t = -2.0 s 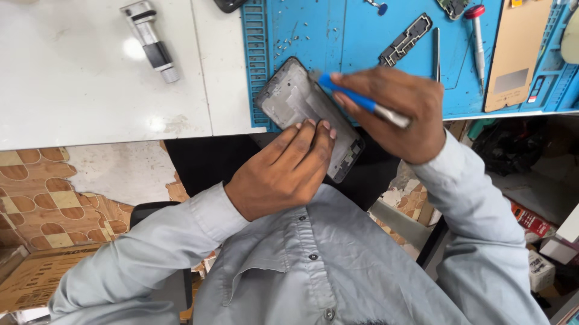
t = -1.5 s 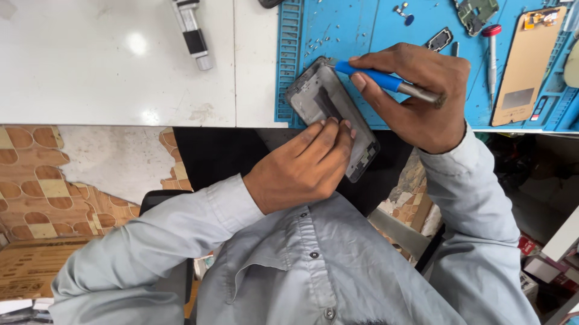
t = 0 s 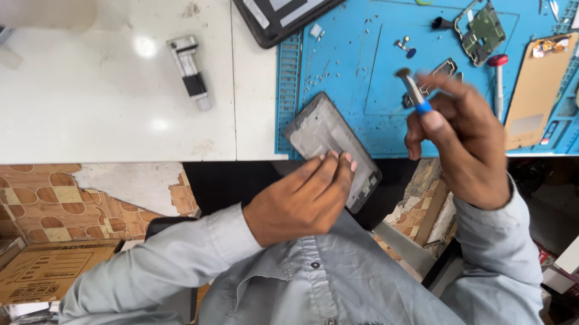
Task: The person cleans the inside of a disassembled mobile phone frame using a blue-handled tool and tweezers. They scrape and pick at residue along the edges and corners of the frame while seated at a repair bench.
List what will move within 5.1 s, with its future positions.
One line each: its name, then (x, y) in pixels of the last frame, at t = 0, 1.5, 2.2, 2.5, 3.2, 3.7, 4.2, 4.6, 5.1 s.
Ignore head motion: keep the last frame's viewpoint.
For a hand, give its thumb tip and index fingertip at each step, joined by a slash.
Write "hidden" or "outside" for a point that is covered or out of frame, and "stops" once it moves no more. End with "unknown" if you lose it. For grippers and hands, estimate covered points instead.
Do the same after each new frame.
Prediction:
gray phone frame: (333, 151) (331, 151) (331, 154) (329, 155) (343, 176) (355, 200) stops
blue-handled scraper brush tool: (424, 108) (389, 121) (398, 116) (416, 155) (490, 157) (508, 180) (423, 171) (411, 169) (399, 177)
left hand: (336, 180)/(345, 158) (335, 180)/(343, 157) (336, 184)/(344, 162) (333, 185)/(346, 164) (345, 198)/(355, 183) (348, 219)/(365, 211) (341, 221)/(360, 205) stops
right hand: (428, 118)/(426, 87) (348, 112)/(354, 104) (361, 125)/(368, 124) (378, 162)/(380, 154) (474, 155)/(461, 145) (504, 187)/(455, 160) (389, 165)/(390, 140) (377, 156)/(380, 142) (371, 166)/(372, 147)

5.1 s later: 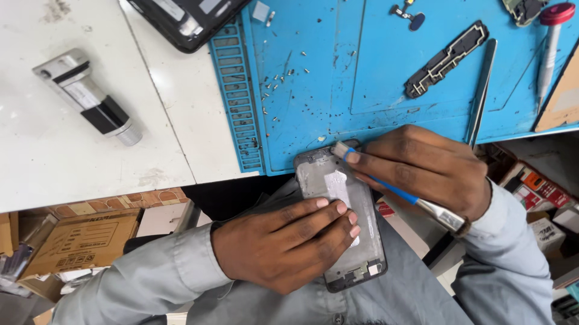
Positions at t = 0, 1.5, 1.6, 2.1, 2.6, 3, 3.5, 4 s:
gray phone frame: (341, 218) (338, 212) (338, 209) (340, 209) (342, 207) (343, 203) (339, 205) (334, 186)
blue-handled scraper brush tool: (400, 190) (457, 182) (496, 177) (425, 183) (430, 185) (420, 193) (461, 188) (396, 183)
left hand: (333, 242)/(351, 224) (331, 239)/(349, 222) (329, 237)/(347, 218) (333, 238)/(351, 215) (330, 242)/(352, 211) (337, 238)/(355, 209) (338, 235)/(355, 210) (335, 222)/(348, 195)
right hand: (366, 172)/(365, 154) (401, 153)/(400, 142) (430, 143)/(432, 133) (377, 164)/(376, 146) (385, 157)/(387, 143) (381, 166)/(382, 150) (406, 165)/(414, 160) (370, 168)/(367, 150)

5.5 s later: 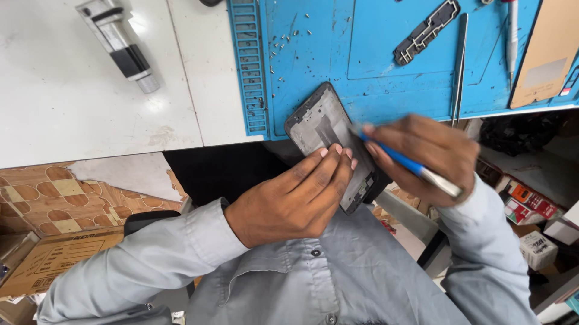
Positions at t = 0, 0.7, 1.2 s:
blue-handled scraper brush tool: (406, 162) (415, 143) (434, 158)
right hand: (374, 145)/(374, 131) (364, 118)/(364, 109) (395, 141)/(396, 138)

